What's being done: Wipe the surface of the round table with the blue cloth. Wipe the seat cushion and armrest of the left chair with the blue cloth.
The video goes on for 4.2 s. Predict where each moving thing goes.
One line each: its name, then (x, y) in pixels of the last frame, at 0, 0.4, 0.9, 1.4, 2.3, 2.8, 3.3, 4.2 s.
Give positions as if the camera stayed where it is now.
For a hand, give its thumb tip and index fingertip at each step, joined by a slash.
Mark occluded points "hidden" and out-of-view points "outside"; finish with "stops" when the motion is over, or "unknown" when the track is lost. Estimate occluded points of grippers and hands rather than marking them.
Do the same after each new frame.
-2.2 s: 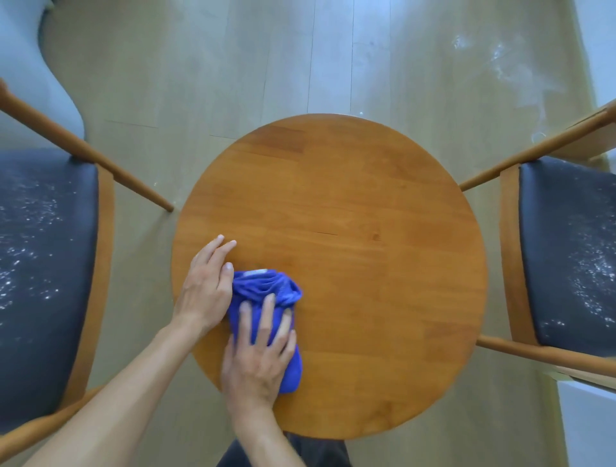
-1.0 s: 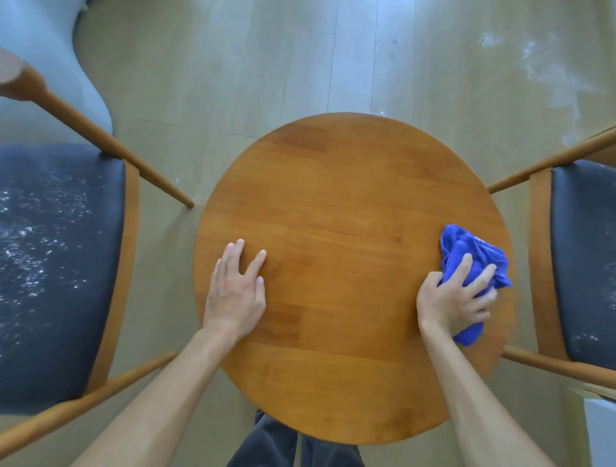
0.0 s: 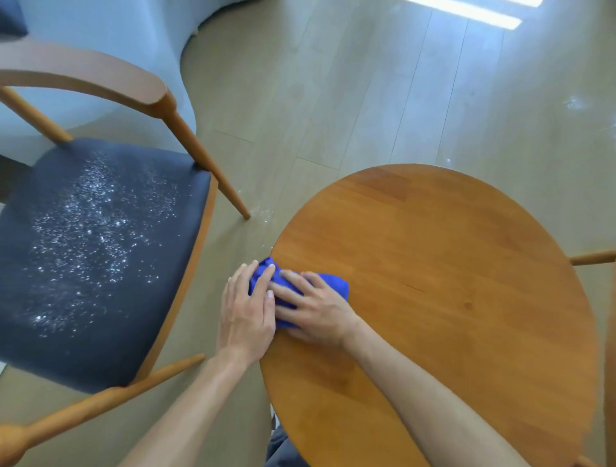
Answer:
blue cleaning cloth: (294, 292) (327, 203) (452, 193) (583, 314) (343, 351) (465, 411) outside hidden
left hand: (266, 292)/(269, 269) (302, 280)/(302, 251) (333, 276)/(320, 251) (347, 268)/(330, 244) (309, 260)/(317, 241) (346, 306)/(347, 277) outside/(605, 333) unknown
right hand: (285, 315)/(271, 303) (326, 220)/(317, 200) (443, 202)/(449, 183) (562, 312)/(586, 299) (333, 373)/(327, 347) (456, 432)/(453, 396) outside unknown

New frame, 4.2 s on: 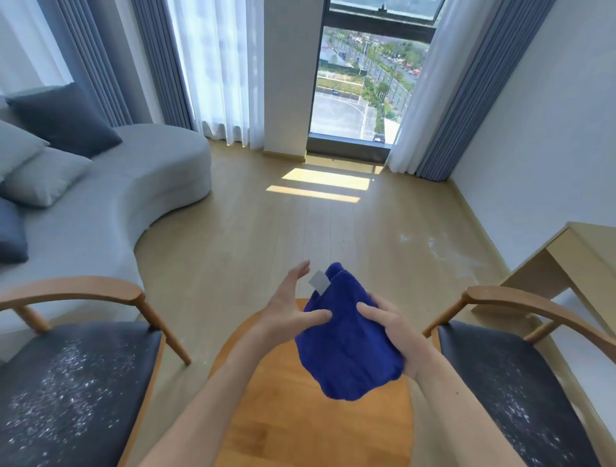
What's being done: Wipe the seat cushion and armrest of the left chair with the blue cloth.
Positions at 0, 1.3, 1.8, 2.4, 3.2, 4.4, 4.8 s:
blue cleaning cloth: (347, 337) (337, 307) (331, 311) (327, 319) (295, 330) outside outside
left hand: (331, 312)/(312, 260) (302, 264)/(308, 259) (290, 310)/(295, 252) (297, 293)/(300, 264) (280, 296)/(280, 283) outside outside
right hand: (352, 302)/(341, 296) (387, 285)/(393, 277) (380, 311)/(379, 281) (366, 327)/(368, 286) (328, 329)/(319, 312) outside outside

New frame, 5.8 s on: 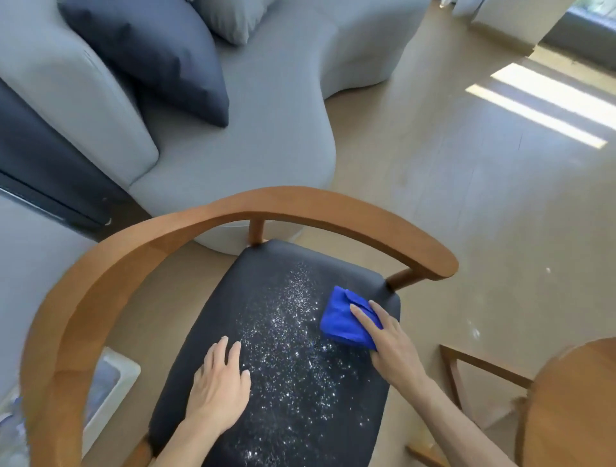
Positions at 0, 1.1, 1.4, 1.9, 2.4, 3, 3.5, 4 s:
blue cleaning cloth: (350, 320) (362, 287) (329, 372) (323, 410) (367, 295) outside (367, 314) outside
left hand: (247, 363)/(236, 335) (283, 261)/(285, 248) (282, 266)/(285, 250) (306, 243)/(297, 241) (255, 219)/(239, 186) (259, 222)/(249, 188) stops
right hand: (377, 343)/(356, 301) (359, 304)/(360, 282) (331, 398)/(321, 366) (335, 417)/(318, 406) (363, 312)/(367, 287) outside (379, 334)/(376, 306) outside

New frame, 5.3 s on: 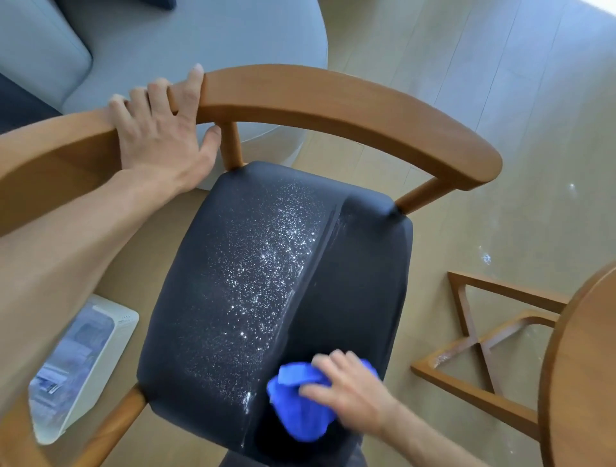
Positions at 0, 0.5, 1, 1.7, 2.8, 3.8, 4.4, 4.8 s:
blue cleaning cloth: (314, 398) (360, 205) (267, 414) (334, 189) (320, 194) (326, 208) (277, 444) (353, 232)
right hand: (333, 388)/(312, 389) (355, 220)/(359, 189) (277, 412)/(260, 415) (329, 204)/(334, 180) (316, 214)/(322, 196) (326, 229)/(325, 199) (282, 452)/(279, 454) (367, 251)/(354, 223)

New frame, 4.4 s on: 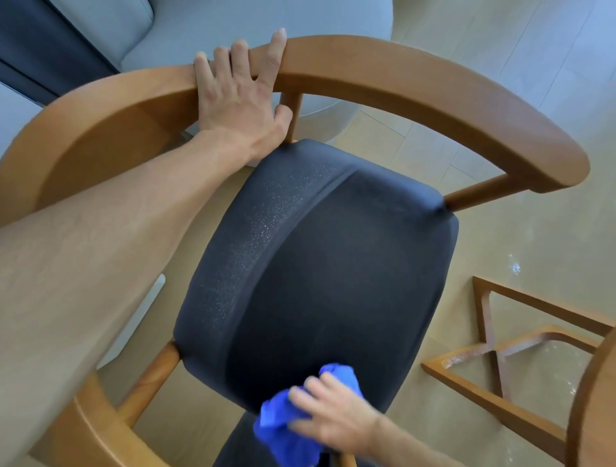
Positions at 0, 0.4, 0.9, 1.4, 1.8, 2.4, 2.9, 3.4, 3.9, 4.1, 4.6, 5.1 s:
blue cleaning cloth: (302, 417) (400, 224) (318, 391) (419, 290) (486, 274) (506, 294) (495, 301) (442, 271) (434, 268) (437, 269) (420, 298) (366, 282)
left hand: (278, 99)/(274, 32) (280, 101)/(277, 31) (277, 103)/(275, 35) (341, 220)/(337, 179) (428, 265)/(420, 249) (380, 266)/(360, 219) (447, 307)/(444, 287) (459, 239)/(444, 201) (393, 250)/(355, 143) (363, 287)/(409, 180) (355, 280)/(369, 258) (315, 260)/(312, 233)
right hand: (307, 426)/(304, 427) (412, 244)/(403, 214) (336, 420)/(308, 390) (404, 289)/(423, 267) (492, 265)/(483, 240) (521, 261)/(531, 263) (502, 279)/(505, 243) (468, 305)/(451, 270) (500, 272)/(539, 213) (476, 298)/(500, 220) (468, 300)/(475, 270) (406, 278)/(414, 256)

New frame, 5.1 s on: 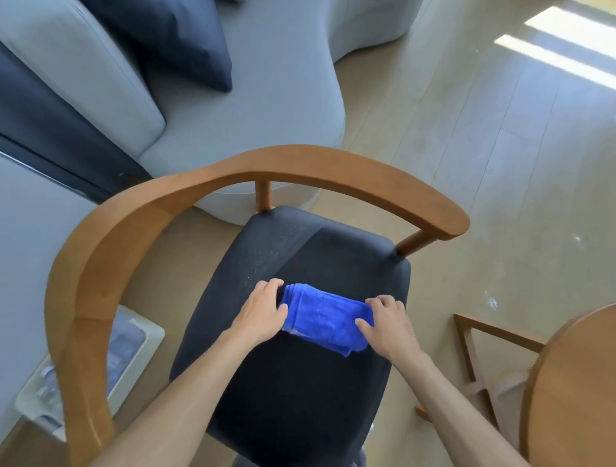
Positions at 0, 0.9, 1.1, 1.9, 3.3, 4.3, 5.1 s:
blue cleaning cloth: (326, 319) (338, 266) (332, 231) (247, 360) (266, 277) (232, 443) (243, 350)
left hand: (282, 302)/(281, 281) (213, 178)/(222, 146) (213, 176)/(223, 144) (206, 205)/(216, 165) stops
right hand: (360, 314)/(367, 295) (338, 287)/(332, 257) (326, 231)/(334, 209) (260, 362)/(238, 365) (282, 289)/(257, 279) outside (253, 372)/(234, 351)

